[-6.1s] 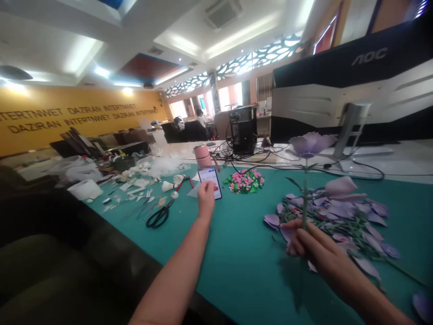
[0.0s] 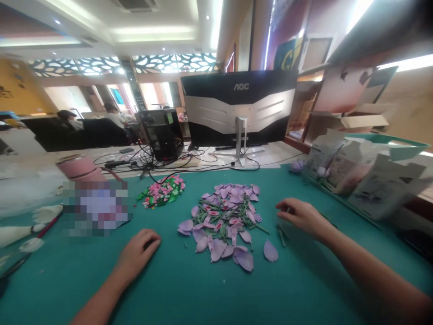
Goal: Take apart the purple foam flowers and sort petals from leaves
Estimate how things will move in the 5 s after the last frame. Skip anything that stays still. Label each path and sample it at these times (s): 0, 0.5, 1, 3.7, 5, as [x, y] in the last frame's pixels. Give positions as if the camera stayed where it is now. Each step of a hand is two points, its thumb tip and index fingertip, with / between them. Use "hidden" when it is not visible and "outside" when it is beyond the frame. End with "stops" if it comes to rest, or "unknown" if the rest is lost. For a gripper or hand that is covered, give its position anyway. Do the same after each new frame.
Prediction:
green stem piece: [281, 237] [281, 237] [281, 237] [281, 237] [281, 221]
green stem piece: [284, 232] [284, 232] [284, 232] [284, 232] [282, 218]
left hand: [157, 239]/[157, 242] [247, 289]/[254, 276] [247, 263]/[249, 254] [178, 217]/[181, 209] [179, 214]/[179, 207]
right hand: [278, 211]/[277, 210] [279, 243]/[274, 224] [271, 228]/[267, 222] [283, 225]/[280, 223] [287, 223]/[285, 223]

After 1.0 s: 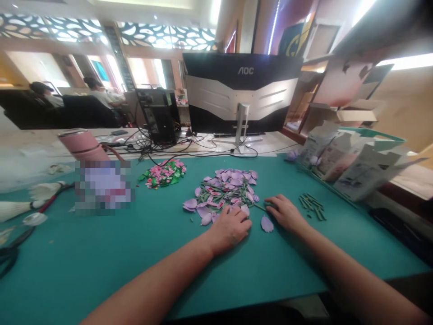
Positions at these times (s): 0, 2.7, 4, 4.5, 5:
green stem piece: [275, 214] [275, 214] [276, 200] hidden hidden
green stem piece: [277, 210] [277, 210] [277, 199] hidden hidden
left hand: [247, 233]/[248, 226] [183, 195]/[184, 189] stops
right hand: [267, 206]/[264, 202] [279, 202]/[276, 201] [281, 202]/[279, 203] [311, 194]/[307, 194] [311, 195]/[307, 197]

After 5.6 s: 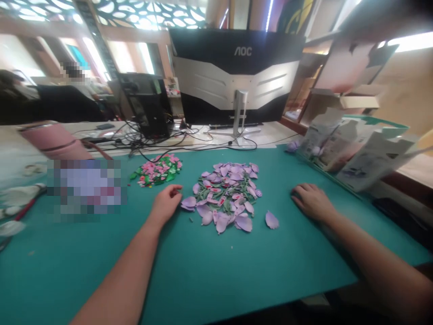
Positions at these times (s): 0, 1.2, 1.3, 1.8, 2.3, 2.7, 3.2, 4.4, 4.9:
smartphone: [89, 187] [89, 187] [89, 187] [89, 187] [89, 187] [89, 187] [89, 187] [105, 190] [101, 188]
left hand: [182, 194]/[182, 189] [181, 194]/[183, 188] [181, 194]/[183, 187] [181, 195]/[183, 188] [178, 191]/[179, 184] [177, 194]/[178, 186] [175, 195]/[178, 187] [72, 190]/[65, 184] unknown
right hand: [294, 198]/[292, 195] [203, 180]/[202, 176] [203, 179]/[201, 177] [201, 174]/[202, 175] [296, 175]/[295, 172] [313, 192]/[312, 190] [213, 183]/[213, 186] unknown

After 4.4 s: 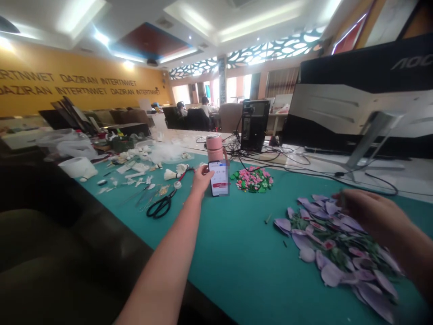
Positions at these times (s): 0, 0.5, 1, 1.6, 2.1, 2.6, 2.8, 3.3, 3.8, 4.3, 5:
green stem piece: [268, 218] [268, 218] [268, 218] [268, 218] [275, 198] outside hidden hidden hidden hidden hidden

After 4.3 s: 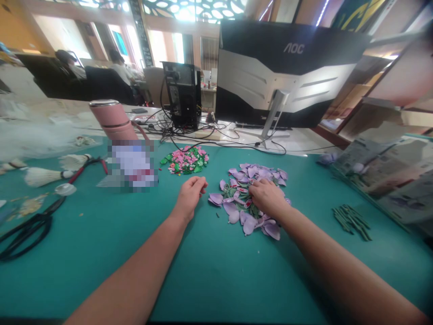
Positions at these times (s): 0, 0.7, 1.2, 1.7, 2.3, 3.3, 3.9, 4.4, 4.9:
purple foam petal: [216, 198] [217, 196] [219, 198] [220, 200] [225, 200] [227, 206] hidden hidden [222, 200]
left hand: [206, 178]/[206, 186] [222, 195]/[220, 195] [222, 196]/[220, 195] [221, 201]/[222, 199] [224, 204]/[230, 197] [227, 210]/[233, 205] [228, 210]/[232, 205] [227, 204]/[229, 202] [226, 199]/[224, 197]
right hand: [255, 195]/[253, 196] [341, 201]/[336, 200] [356, 209]/[352, 208] [268, 189]/[259, 191] [269, 188]/[266, 188] [301, 193]/[298, 193] [247, 193]/[247, 197] [267, 187]/[263, 186] [365, 213]/[360, 210]

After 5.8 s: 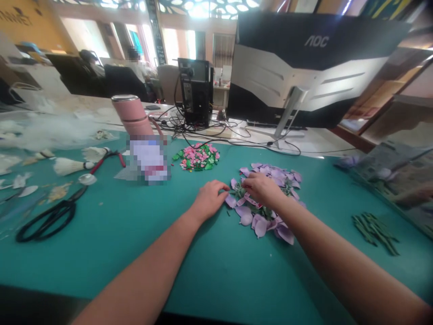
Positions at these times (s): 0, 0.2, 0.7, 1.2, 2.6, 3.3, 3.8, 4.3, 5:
left hand: [226, 193]/[229, 192] [227, 193]/[230, 192] [226, 192]/[229, 191] [228, 189]/[227, 188] [226, 190]/[229, 190] [227, 195]/[221, 197] [225, 212]/[221, 213] [230, 207]/[227, 212] [231, 205]/[231, 210]
right hand: [246, 187]/[243, 190] [240, 187]/[238, 191] [246, 186]/[241, 186] [333, 196]/[325, 186] [261, 193]/[259, 196] [384, 211]/[381, 209] [376, 220]/[373, 220] [305, 188]/[301, 189] [285, 192]/[282, 191]

